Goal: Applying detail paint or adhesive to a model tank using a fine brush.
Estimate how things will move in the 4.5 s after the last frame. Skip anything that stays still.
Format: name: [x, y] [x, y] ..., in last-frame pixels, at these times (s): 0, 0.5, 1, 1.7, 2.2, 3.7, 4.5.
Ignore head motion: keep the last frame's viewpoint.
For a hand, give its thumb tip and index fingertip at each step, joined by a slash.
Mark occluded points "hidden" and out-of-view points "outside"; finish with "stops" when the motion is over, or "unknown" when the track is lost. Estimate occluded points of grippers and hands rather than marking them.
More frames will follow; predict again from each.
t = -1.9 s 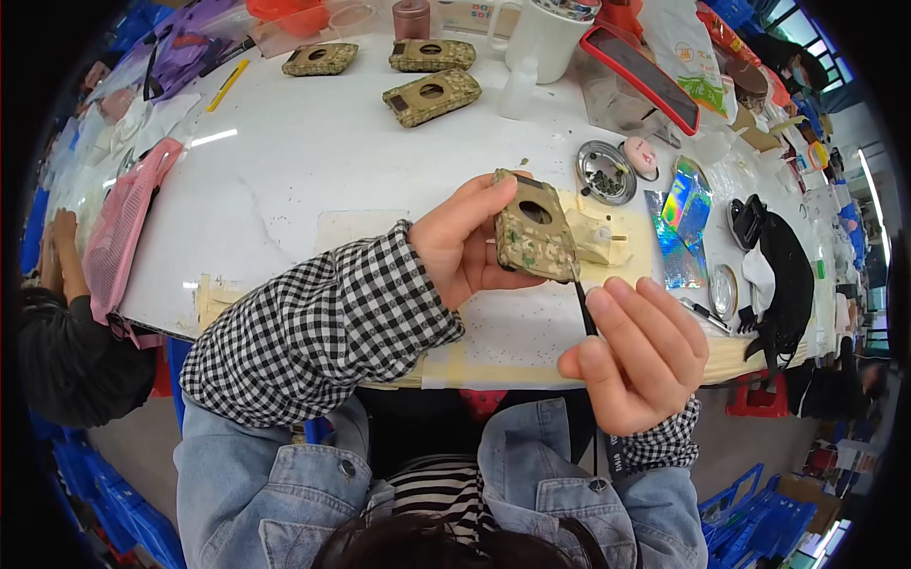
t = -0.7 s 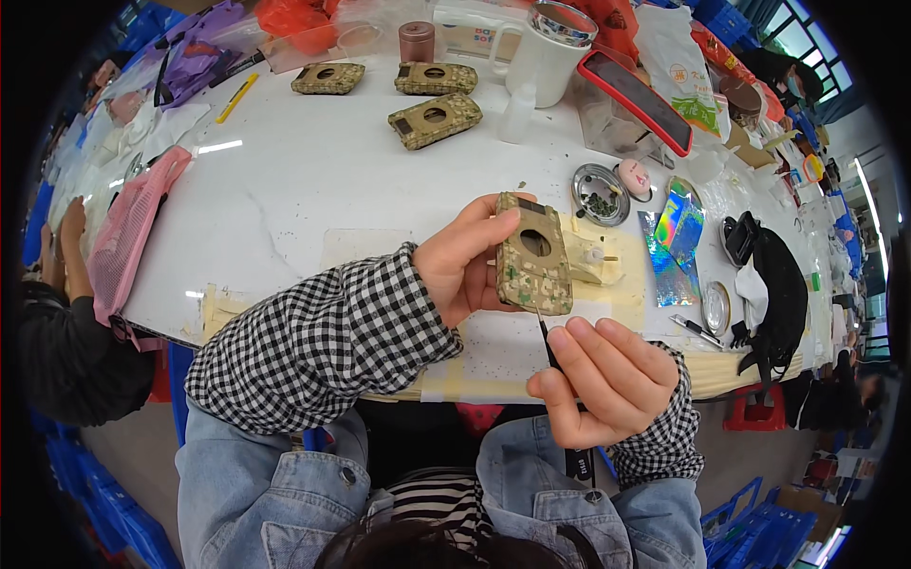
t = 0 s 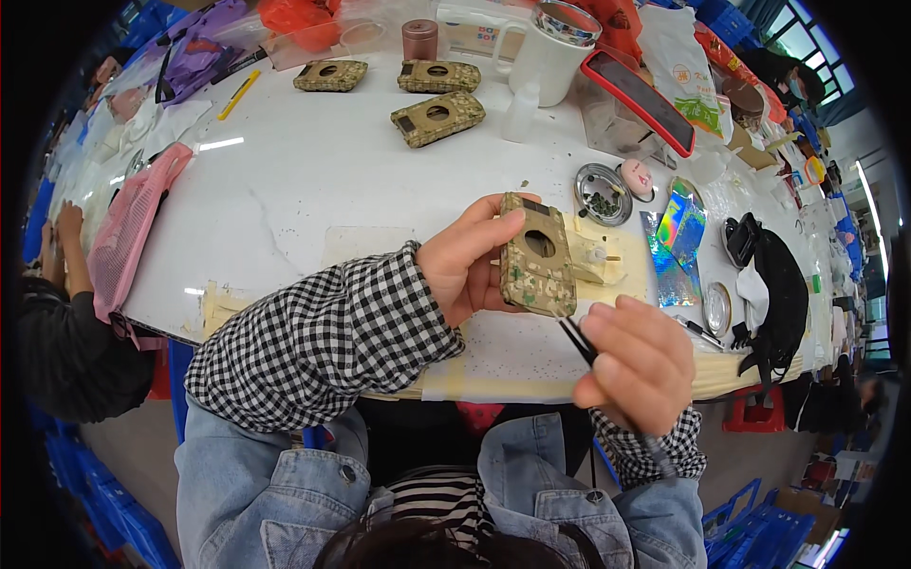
black tweezers: [609, 381] [648, 256] [638, 251] [629, 264] [626, 267] [620, 283] [616, 286]
left hand: [515, 210]/[538, 211] [513, 197]/[538, 210] [510, 201]/[517, 198] [509, 230]/[520, 194] [517, 243]/[513, 196] [513, 263]/[519, 203] [505, 266]/[521, 204]
right hand: [561, 386]/[598, 359] [638, 247]/[612, 243] [626, 239]/[601, 241] [601, 258]/[591, 249] [591, 263]/[589, 252] [577, 280]/[579, 270] [572, 287]/[571, 276]

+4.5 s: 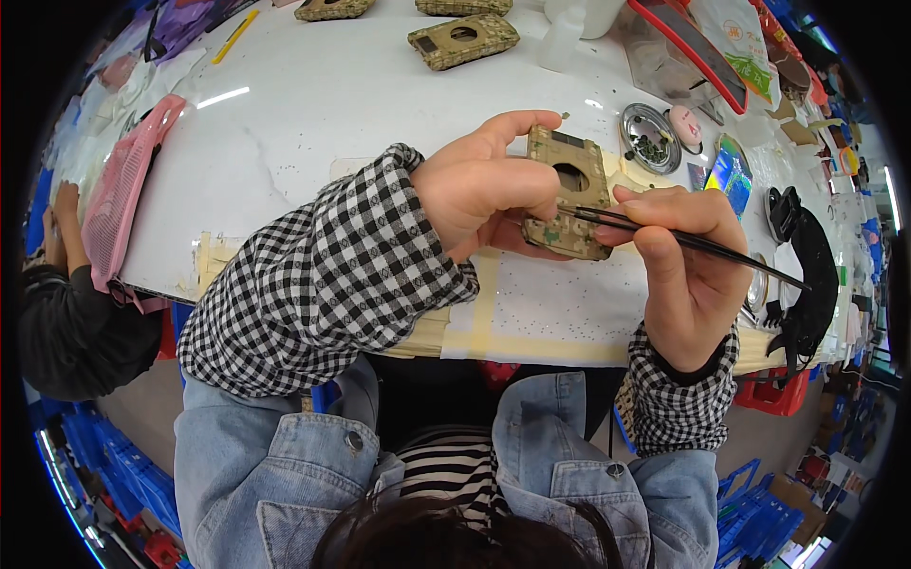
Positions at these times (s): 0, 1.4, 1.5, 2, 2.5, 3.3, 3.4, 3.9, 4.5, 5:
camouflage model tank hull: [568, 193] [600, 180] [600, 179] [600, 182] [600, 184] [600, 185] [599, 185] [600, 186] [593, 179] [490, 123]
black tweezers: [683, 239] [723, 232] [723, 232] [718, 233] [719, 234] [717, 235] [718, 235] [719, 235] [774, 278] [761, 323]
left hand: [545, 201]/[560, 133] [550, 115]/[589, 123] [550, 116]/[590, 123] unknown
right hand: [630, 233]/[628, 219] [673, 219]/[686, 187] [671, 218]/[683, 187] [665, 217]/[674, 187] stops

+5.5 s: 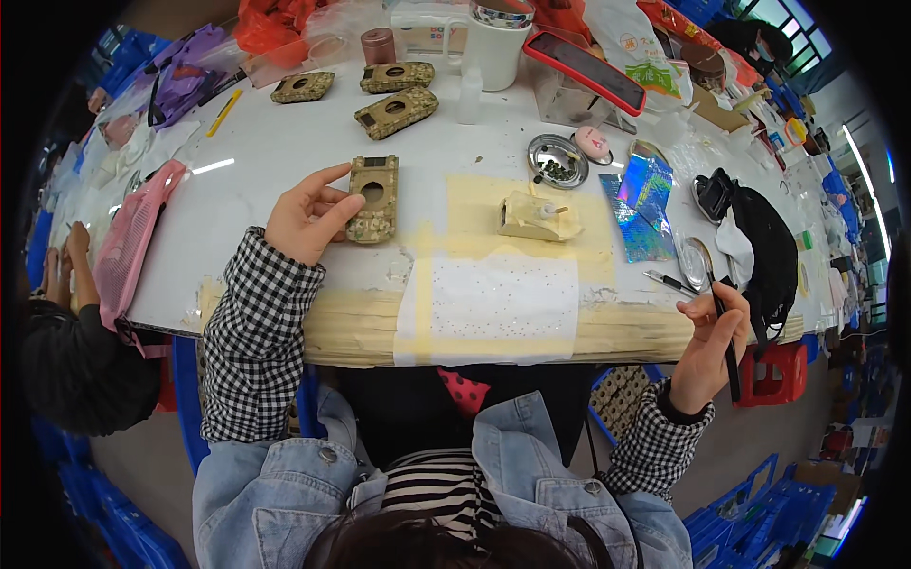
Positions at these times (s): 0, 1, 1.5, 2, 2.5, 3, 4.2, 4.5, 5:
black tweezers: [726, 334] [705, 371] [699, 370] [681, 379] [548, 406] [539, 414] [544, 402] stops
black and silver craft knife: [669, 282] [669, 282] [669, 282] [669, 282] [669, 282] [652, 284] [602, 362] stops
left hand: [351, 202]/[349, 170] outside unknown
right hand: [738, 312]/[715, 286] [724, 353]/[698, 324] [718, 351]/[691, 323] [694, 349]/[665, 319] [540, 427]/[534, 395] [648, 301]/[649, 283] [596, 374]/[582, 347] stops

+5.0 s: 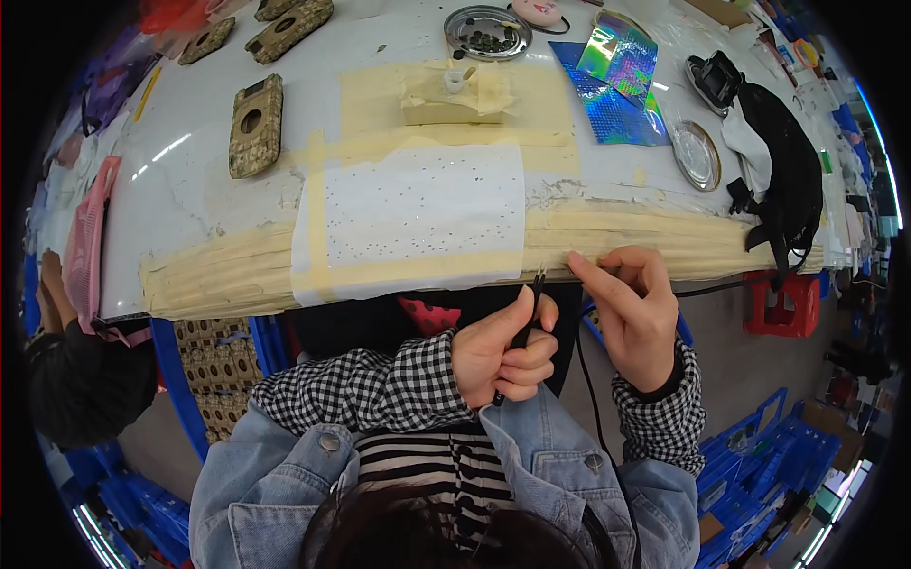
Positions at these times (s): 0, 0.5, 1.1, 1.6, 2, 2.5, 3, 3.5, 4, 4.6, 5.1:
black tweezers: [522, 333] [524, 333] [524, 330] [518, 340] [520, 341] [511, 358] [561, 332] [552, 353] [541, 378] [530, 377] [576, 412]
black and silver craft knife: [604, 272] [600, 282] [601, 277] [597, 281] [590, 285] [591, 278] [654, 215] [668, 185] stops
left hand: [522, 286]/[536, 340] [528, 283]/[537, 337] [527, 281]/[548, 323] [531, 279]/[540, 325] [532, 271]/[536, 321] [527, 270]/[553, 320] [550, 310]/[575, 339] [492, 381]/[529, 391] [476, 392]/[498, 363] [453, 390]/[466, 364] [474, 405]/[474, 385]
right hand: [598, 290]/[582, 256] [599, 301]/[576, 264] [600, 299]/[580, 260] [601, 305]/[576, 260] [596, 305]/[571, 262] [593, 304]/[571, 261] [664, 235]/[645, 192] [495, 407]/[511, 371] [560, 396]/[588, 384] [581, 377]/[555, 355] [557, 435]/[520, 405]

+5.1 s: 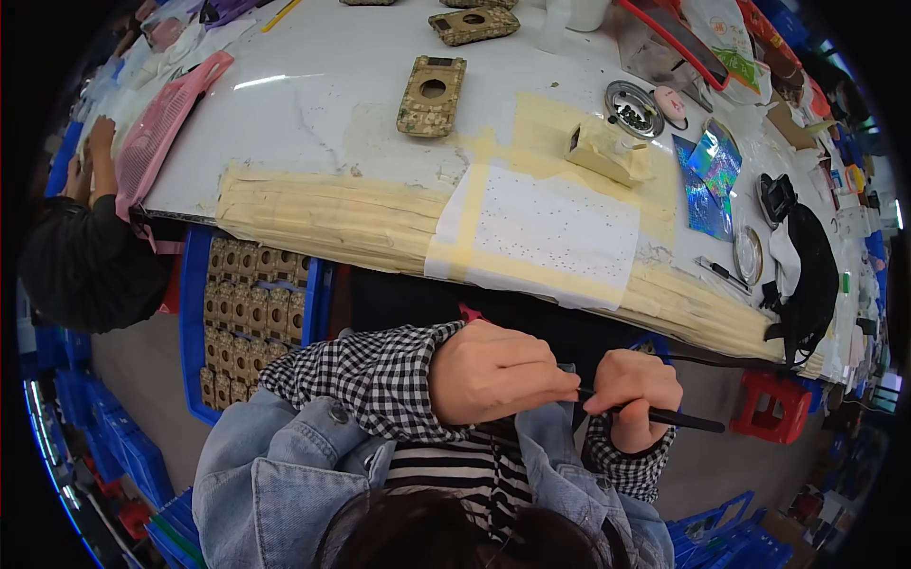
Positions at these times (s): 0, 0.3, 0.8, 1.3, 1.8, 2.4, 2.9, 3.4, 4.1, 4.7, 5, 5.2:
camouflage model tank hull: [431, 97] [431, 97] [448, 93] [534, 83] [561, 122] [580, 143] [581, 144] [583, 142] [564, 137] [564, 141] stops
black tweezers: [648, 413] [671, 400] [702, 382] [728, 226] [678, 214] [650, 227] [649, 229] [676, 212] [677, 215] [669, 212] stops
left hand: [557, 399]/[570, 381] [413, 167]/[416, 129] [469, 93]/[435, 9] [573, 65]/[565, 65] [551, 69]/[558, 80] [567, 85]/[574, 86] [573, 88]/[574, 82] [563, 76]/[570, 84] [564, 83]/[539, 89] [569, 90]/[541, 90] [575, 98]/[558, 101] [574, 101]/[561, 105]
right hand: [644, 421]/[598, 405] [744, 405]/[691, 373] [681, 353]/[677, 344] [700, 168]/[698, 158] [627, 183]/[663, 172] [594, 196]/[634, 195] [598, 195]/[639, 197] [616, 179]/[652, 176] [624, 170]/[655, 165] [623, 171]/[637, 138] [623, 174]/[637, 142] [622, 177]/[635, 148]

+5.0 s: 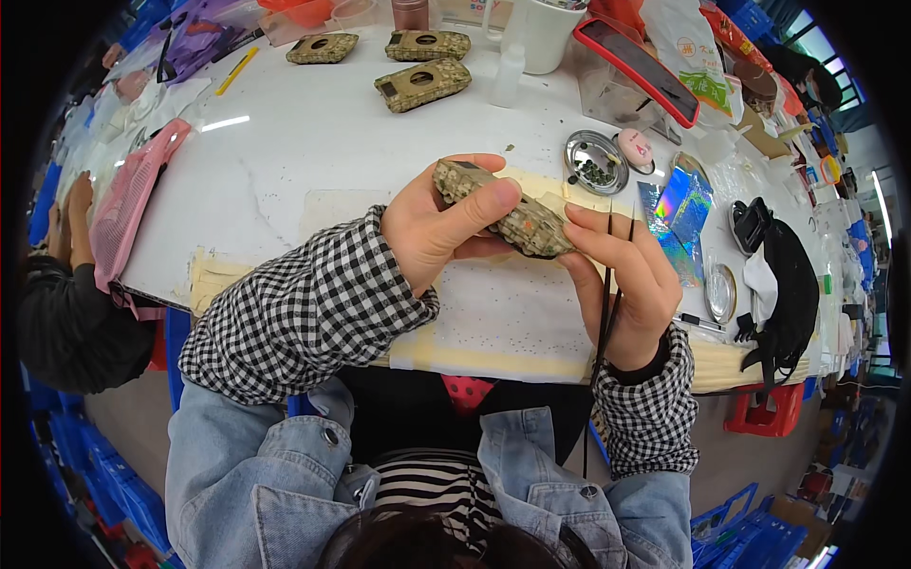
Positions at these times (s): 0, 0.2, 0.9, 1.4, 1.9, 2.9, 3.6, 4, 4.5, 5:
camouflage model tank hull: [507, 211] [508, 214] [501, 177] [510, 192] [509, 197] [482, 172] [478, 166] [482, 172] [487, 190] [512, 201]
black tweezers: [609, 297] [608, 300] [656, 303] [656, 297] [655, 279] [643, 282] [643, 279] [640, 282] [634, 280] [657, 280]
thin applicator stick: [594, 224] [594, 224] [594, 224] [594, 224] [594, 224] [596, 216] [598, 216] [598, 218] [594, 213] [602, 207]
left hand: [509, 182]/[498, 168] [508, 185]/[500, 172] [465, 127]/[504, 124] [480, 141]/[513, 128] [479, 147]/[513, 139] [454, 123]/[488, 139] [496, 196]/[472, 111] [499, 206]/[480, 119] [513, 195]/[500, 142] [483, 152]/[523, 158]
right hand: [565, 253]/[578, 224] [563, 255]/[575, 230] [623, 252]/[629, 223] [632, 234]/[631, 228] [632, 225]/[637, 208] [613, 231]/[620, 214] [617, 229]/[622, 217] [611, 230]/[622, 220] [611, 228]/[621, 216] [633, 219]/[632, 209]

